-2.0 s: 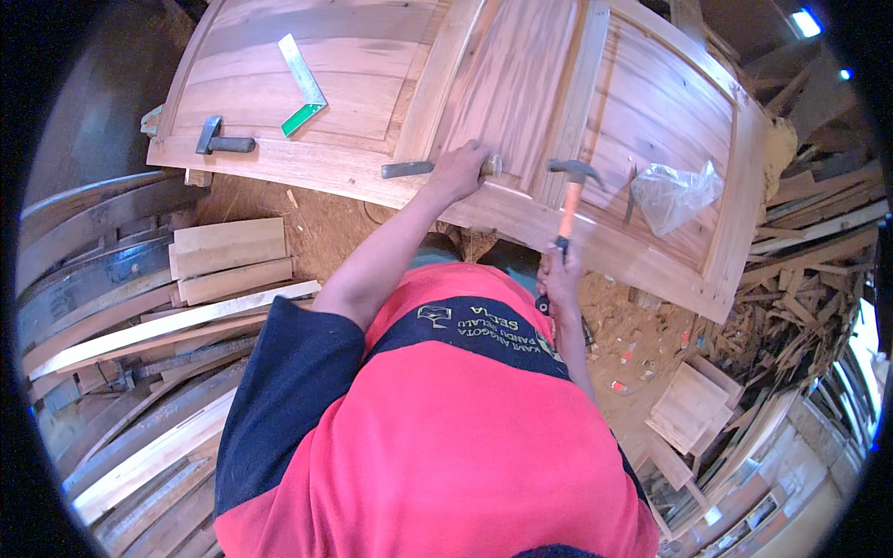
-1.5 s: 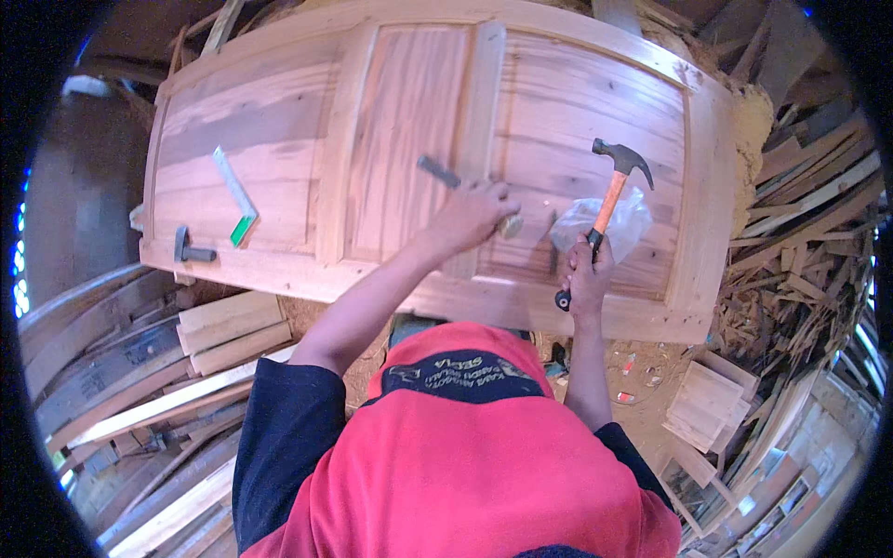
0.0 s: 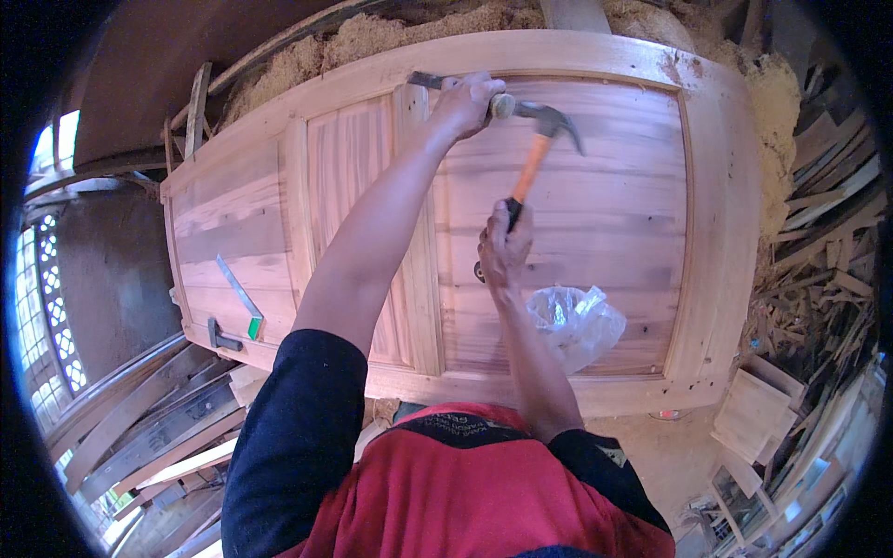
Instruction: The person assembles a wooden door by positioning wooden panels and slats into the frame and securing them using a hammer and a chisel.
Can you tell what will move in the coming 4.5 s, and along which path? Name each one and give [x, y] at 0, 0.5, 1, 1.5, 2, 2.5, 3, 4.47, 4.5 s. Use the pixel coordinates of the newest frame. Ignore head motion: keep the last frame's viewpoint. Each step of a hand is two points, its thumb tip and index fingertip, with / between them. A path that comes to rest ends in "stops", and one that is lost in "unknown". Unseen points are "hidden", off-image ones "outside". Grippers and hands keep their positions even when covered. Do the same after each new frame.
claw hammer with orange and black handle: [522, 190] [509, 181] [506, 183] [560, 216] [521, 196] [534, 301] [518, 443] [428, 375] [424, 370]
chisel with wooden handle: [458, 89] [466, 83] [461, 86] [461, 91] [460, 89] [375, 221] [326, 394] [319, 134] [324, 127]
left hand: [489, 103]/[499, 89] [494, 101]/[504, 90] [486, 103]/[497, 93] [484, 109]/[497, 99] [486, 103]/[497, 94] [405, 231]/[417, 213] [344, 392]/[344, 386] [355, 158]/[355, 141] [359, 151]/[360, 133]
right hand: [499, 204]/[500, 209] [496, 196]/[499, 200] [499, 203]/[496, 207] [531, 225]/[534, 228] [495, 205]/[494, 209] [520, 325]/[521, 324] [496, 456]/[503, 452] [408, 378]/[414, 377] [402, 374]/[409, 373]

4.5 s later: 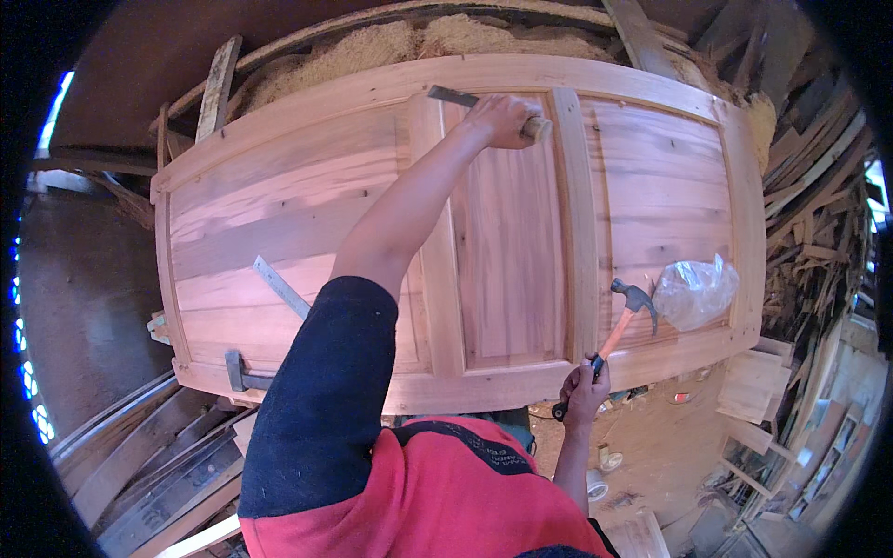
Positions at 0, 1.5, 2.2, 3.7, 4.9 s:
claw hammer with orange and black handle: [608, 347] [545, 199] [518, 185] [488, 385] [233, 363]
chisel with wooden handle: [486, 107] [486, 103] [479, 103] [343, 483] [198, 344]
left hand: [533, 138]/[530, 121] [528, 130]/[527, 120] [520, 130]/[520, 116] [381, 481]/[365, 468] [209, 336]/[202, 324]
right hand: [585, 360]/[586, 359] [522, 201]/[512, 214] [510, 195]/[503, 208] [479, 396]/[484, 400] [237, 378]/[241, 376]

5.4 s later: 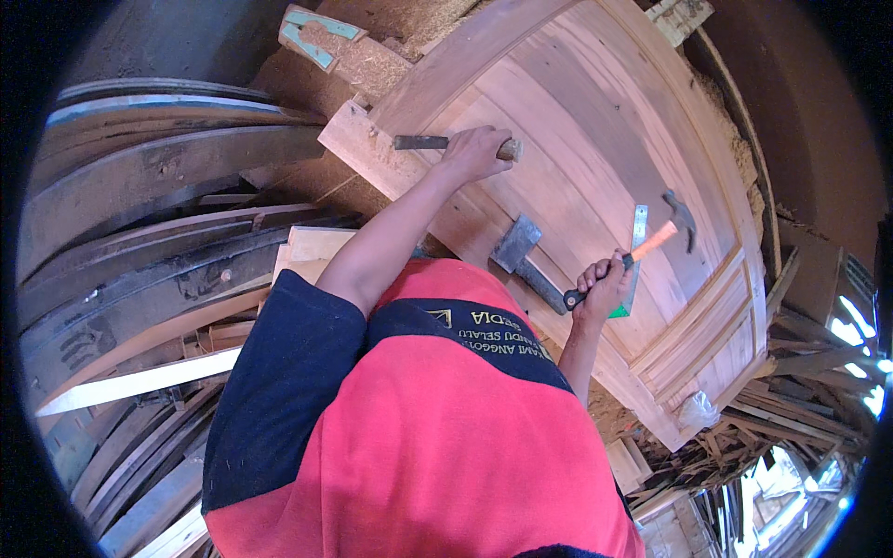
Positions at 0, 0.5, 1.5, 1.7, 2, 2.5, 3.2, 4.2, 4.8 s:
claw hammer with orange and black handle: [639, 252] [630, 235] [606, 214] [627, 218] [655, 230] [525, 199] [596, 210] [510, 199] [646, 225]
chisel with wooden handle: [455, 144] [454, 142] [441, 129] [441, 129] [438, 131] [440, 129] [435, 130] [410, 128] [571, 76]
left hand: [505, 164]/[505, 141] [504, 158]/[502, 137] [493, 146]/[496, 126] [493, 144]/[496, 122] [489, 145]/[492, 122] [491, 143]/[489, 125] [487, 146]/[487, 125] [466, 138]/[465, 119] [583, 123]/[603, 119]
right hand: [620, 255]/[615, 256] [610, 231]/[602, 231] [586, 224]/[583, 229] [609, 225]/[605, 229] [628, 224]/[622, 227] [506, 212]/[511, 217] [574, 218]/[573, 216] [497, 217]/[500, 220] [624, 227]/[625, 228]

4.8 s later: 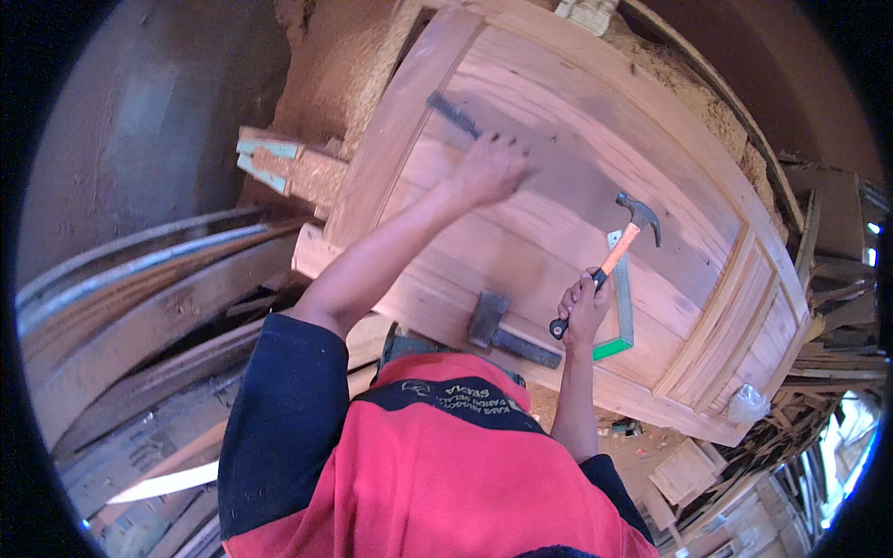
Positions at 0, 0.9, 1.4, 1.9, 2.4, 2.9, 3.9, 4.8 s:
claw hammer with orange and black handle: [610, 264] [571, 149] [535, 121] [566, 141] [544, 267] [560, 401] [486, 471] [494, 433]
chisel with wooden handle: [479, 135] [510, 29] [504, 31] [496, 34] [500, 279] [547, 482] [492, 468] [496, 439]
left hand: [508, 180]/[528, 167] [527, 65]/[544, 48] [524, 67]/[531, 51] [508, 70]/[521, 53] [427, 213]/[434, 209] [528, 437]/[530, 430] [621, 510]/[614, 505] [662, 408]/[690, 416]
right hand: [585, 274]/[587, 275] [541, 144]/[535, 152] [506, 124]/[505, 131] [532, 140]/[529, 144] [483, 289]/[513, 271] [506, 393]/[542, 379] [475, 455]/[472, 459] [476, 425]/[474, 427]

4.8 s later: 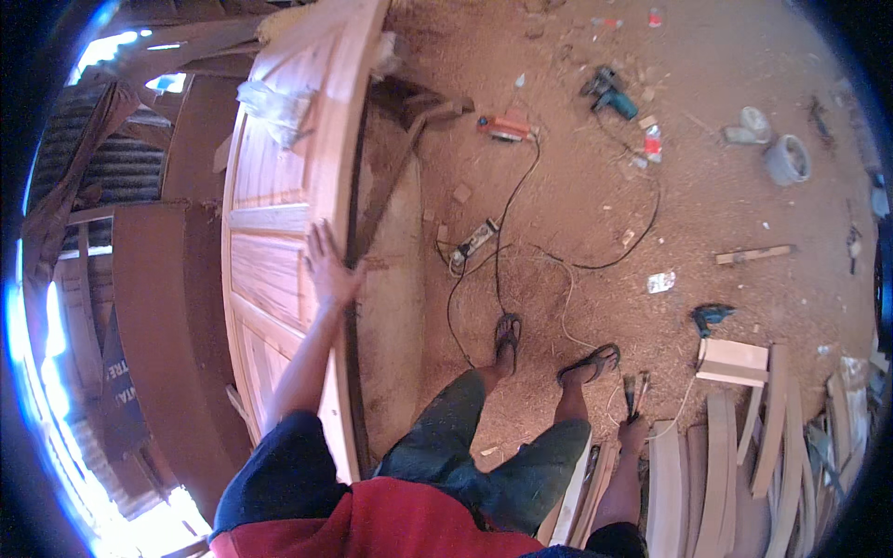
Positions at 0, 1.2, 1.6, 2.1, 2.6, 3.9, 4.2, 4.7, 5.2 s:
claw hammer with orange and black handle: [631, 402] [643, 347] stops
chisel with wooden handle: [639, 399] [643, 352] stops
try square with green handle: [298, 422] [298, 422] [298, 422] [298, 422] [298, 422] [301, 422] [305, 418] [319, 478] [321, 484]
left hand: [363, 259]/[319, 222] [344, 265]/[317, 224] [386, 257]/[341, 215] [339, 312]/[326, 286] [352, 313]/[357, 300] [321, 419]/[311, 419] [326, 421]/[313, 419] [343, 484]/[320, 469] [355, 500]/[323, 482]
right hand: [625, 421]/[635, 419] [603, 395]/[607, 390] [613, 380]/[617, 375] [573, 399]/[579, 396] unknown

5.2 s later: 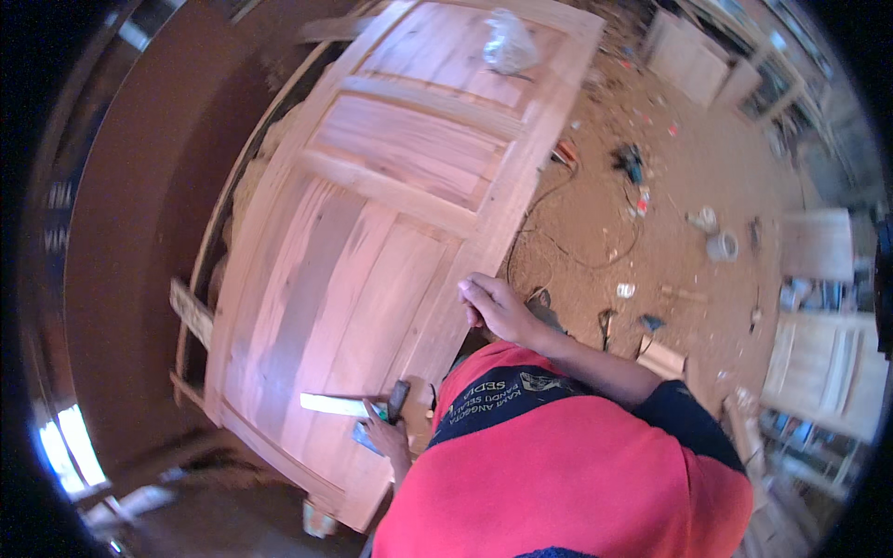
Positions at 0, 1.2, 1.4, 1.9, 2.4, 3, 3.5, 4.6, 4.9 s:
try square with green handle: [352, 407] [579, 292] [580, 303] [594, 295] [605, 302] [623, 320] [620, 299] stops
short dark block-headed mallet: [385, 418] [602, 371] [613, 373] [607, 373] [602, 381] stops
left hand: [397, 426]/[361, 402] [602, 346]/[621, 315] [608, 342]/[618, 319] [606, 316]/[615, 312] [615, 326]/[622, 318] [633, 342]/[642, 326] [564, 223]/[558, 214] [625, 253]/[617, 257] [670, 297]/[664, 292]
right hand: [460, 286]/[461, 306] [602, 360]/[597, 363] [607, 367]/[603, 369] [602, 376]/[597, 375] [547, 413]/[544, 415] [594, 390]/[589, 391] [609, 330]/[607, 332] [646, 411]/[640, 413] [611, 419]/[604, 419]

